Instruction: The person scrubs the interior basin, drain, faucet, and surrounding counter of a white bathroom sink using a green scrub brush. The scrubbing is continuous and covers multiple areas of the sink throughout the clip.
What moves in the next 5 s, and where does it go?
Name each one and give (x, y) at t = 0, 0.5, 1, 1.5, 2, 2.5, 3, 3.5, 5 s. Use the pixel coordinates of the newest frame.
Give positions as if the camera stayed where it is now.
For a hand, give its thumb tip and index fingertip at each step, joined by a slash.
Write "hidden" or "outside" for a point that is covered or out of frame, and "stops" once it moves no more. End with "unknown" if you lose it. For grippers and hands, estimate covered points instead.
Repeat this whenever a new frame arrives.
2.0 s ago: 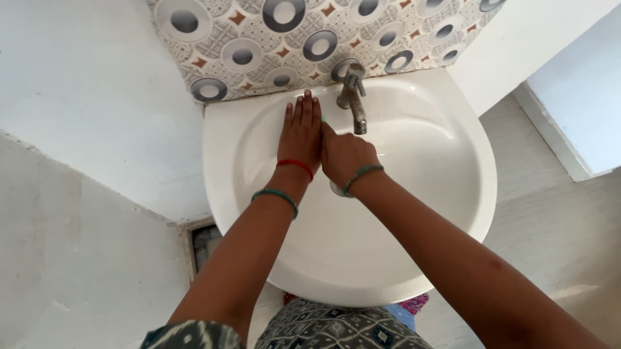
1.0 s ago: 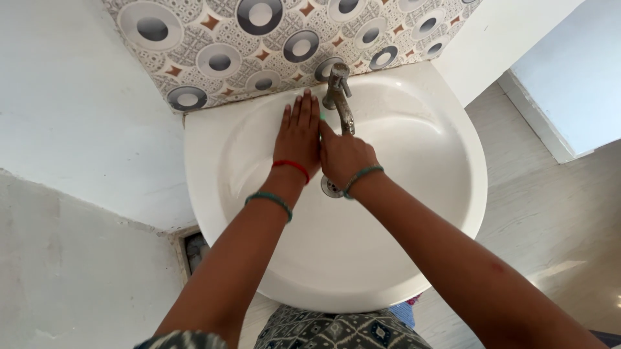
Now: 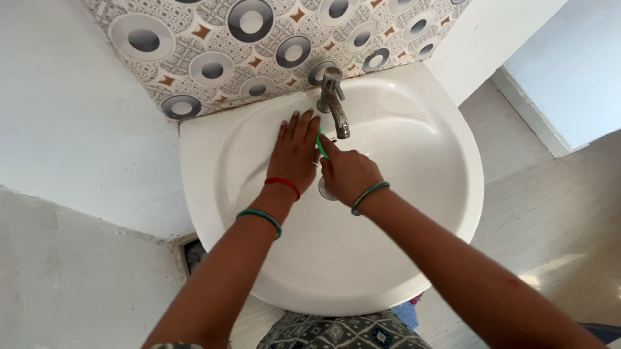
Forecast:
green scrub brush: (324, 153) (382, 106) (356, 125) (361, 130) (375, 126) (367, 114) (371, 118) (370, 114) (362, 115)
left hand: (315, 151)/(316, 117) (360, 95)/(357, 53) (335, 86)/(328, 59) (325, 79)/(314, 63) (317, 96)/(309, 86) (331, 123)/(324, 106) (337, 128)/(328, 116) (338, 124)/(328, 114) (331, 117)/(322, 109)
right hand: (323, 162)/(320, 136) (384, 121)/(381, 92) (362, 126)/(352, 116) (368, 128)/(354, 119) (385, 136)/(369, 116) (381, 117)/(360, 108) (389, 117)/(367, 112) (384, 115)/(365, 111) (376, 112)/(357, 110)

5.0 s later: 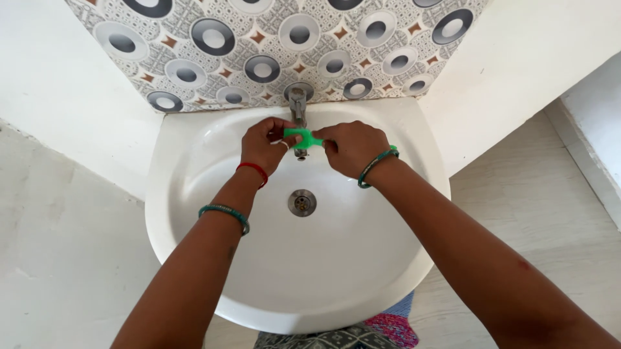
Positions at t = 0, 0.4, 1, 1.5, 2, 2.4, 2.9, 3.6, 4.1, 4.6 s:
green scrub brush: (324, 142) (322, 142) (324, 137) (323, 143) (317, 145) (319, 124) (312, 154) (282, 138) (279, 141) (287, 139)
left hand: (297, 140)/(291, 131) (297, 142)/(293, 131) (301, 135)/(297, 124) (300, 142)/(300, 130) (293, 142)/(295, 129) (296, 116)/(301, 99) (288, 138)/(292, 122) (278, 127)/(282, 114) (272, 142)/(285, 126) (285, 147)/(291, 121)
right hand: (330, 143)/(316, 138) (327, 142)/(313, 137) (322, 139)/(313, 131) (321, 144)/(311, 134) (314, 147)/(305, 134) (310, 119)/(302, 106) (312, 160)/(305, 134) (277, 162)/(280, 130) (268, 163)/(276, 147) (273, 161)/(285, 154)

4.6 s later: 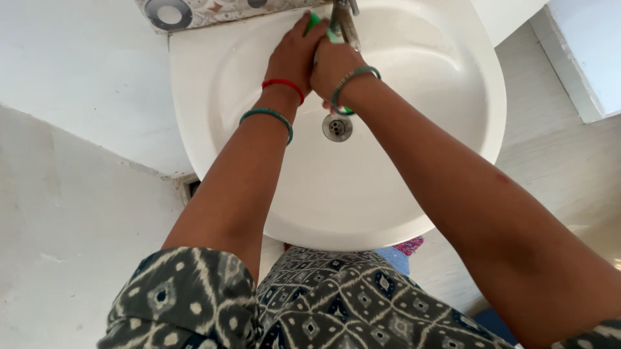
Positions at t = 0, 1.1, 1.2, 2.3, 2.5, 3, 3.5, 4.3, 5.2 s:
green scrub brush: (326, 47) (335, 58) (336, 50) (336, 51) (333, 52) (389, 9) (385, 26) (388, 29) (375, 36)
left hand: (317, 60)/(327, 22) (325, 72)/(337, 36) (327, 69)/(332, 37) (324, 66)/(330, 28) (325, 70)/(330, 30) (352, 10)/outside outside (356, 2)/outside (368, 8)/(350, 0)
right hand: (318, 74)/(328, 66) (330, 84)/(340, 74) (330, 74)/(337, 79) (329, 73)/(336, 75) (328, 76)/(336, 69) (373, 19)/outside (379, 23)/(376, 1) (388, 29)/(380, 23) (385, 32)/(370, 28)

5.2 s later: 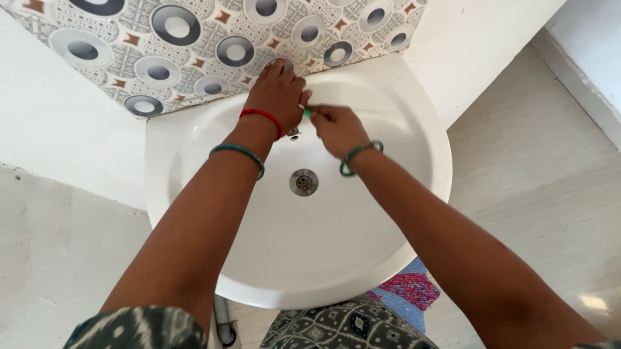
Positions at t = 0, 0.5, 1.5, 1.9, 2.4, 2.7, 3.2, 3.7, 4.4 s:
green scrub brush: (310, 116) (314, 112) (326, 122) (322, 117) (316, 117) (316, 118) (313, 120) (314, 127) (312, 129)
right hand: (313, 114)/(307, 109) (317, 113)/(310, 107) (326, 132)/(324, 110) (329, 125)/(319, 114) (321, 122)/(308, 120) (319, 124)/(308, 120) (318, 127)/(306, 126) (320, 136)/(307, 133) (315, 138)/(305, 134)

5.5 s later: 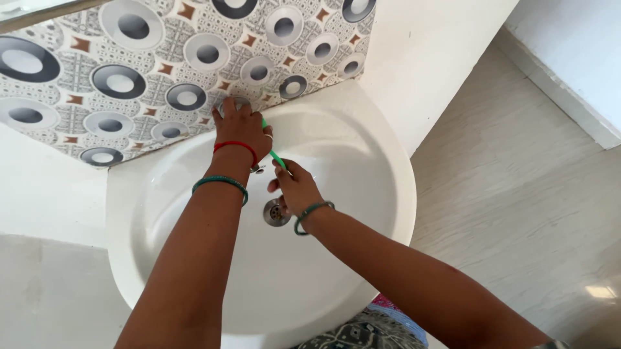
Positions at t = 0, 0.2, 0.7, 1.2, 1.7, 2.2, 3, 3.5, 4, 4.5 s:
green scrub brush: (277, 159) (279, 157) (279, 155) (278, 161) (277, 161) (275, 158) (265, 167) (268, 164) (269, 159) (255, 147)
left hand: (267, 129)/(255, 123) (270, 127)/(257, 125) (269, 129)/(255, 123) (269, 132)/(254, 129) (267, 136)/(253, 127) (267, 137)/(257, 119) (268, 131)/(261, 123) (265, 138)/(258, 134) (266, 135)/(265, 124) (233, 105)/(244, 104)
right hand: (279, 167)/(271, 165) (280, 167)/(273, 165) (282, 162)/(275, 159) (280, 165)/(273, 171) (286, 164)/(273, 180) (280, 155)/(269, 168) (268, 175)/(266, 161) (274, 171)/(270, 159) (268, 164)/(265, 152) (255, 156)/(254, 138)

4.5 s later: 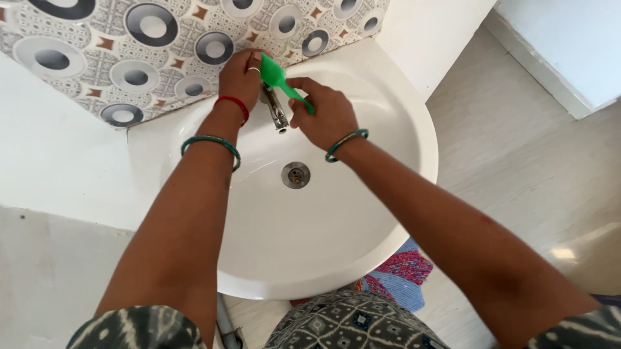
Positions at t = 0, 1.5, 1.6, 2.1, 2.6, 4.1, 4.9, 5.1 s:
green scrub brush: (292, 94) (297, 120) (299, 118) (299, 112) (299, 112) (314, 196) (283, 203) (283, 196)
left hand: (256, 56)/(265, 56) (264, 124)/(257, 103) (267, 131)/(262, 110) (264, 123)/(263, 107) (261, 119)/(264, 100) (279, 206)/(286, 187) (277, 207)/(269, 182) (277, 204)/(277, 178)
right hand: (293, 104)/(289, 86) (304, 124)/(287, 114) (306, 123)/(289, 114) (308, 118)/(292, 111) (306, 116)/(291, 107) (318, 199)/(308, 195) (291, 223)/(283, 193) (289, 216)/(288, 182)

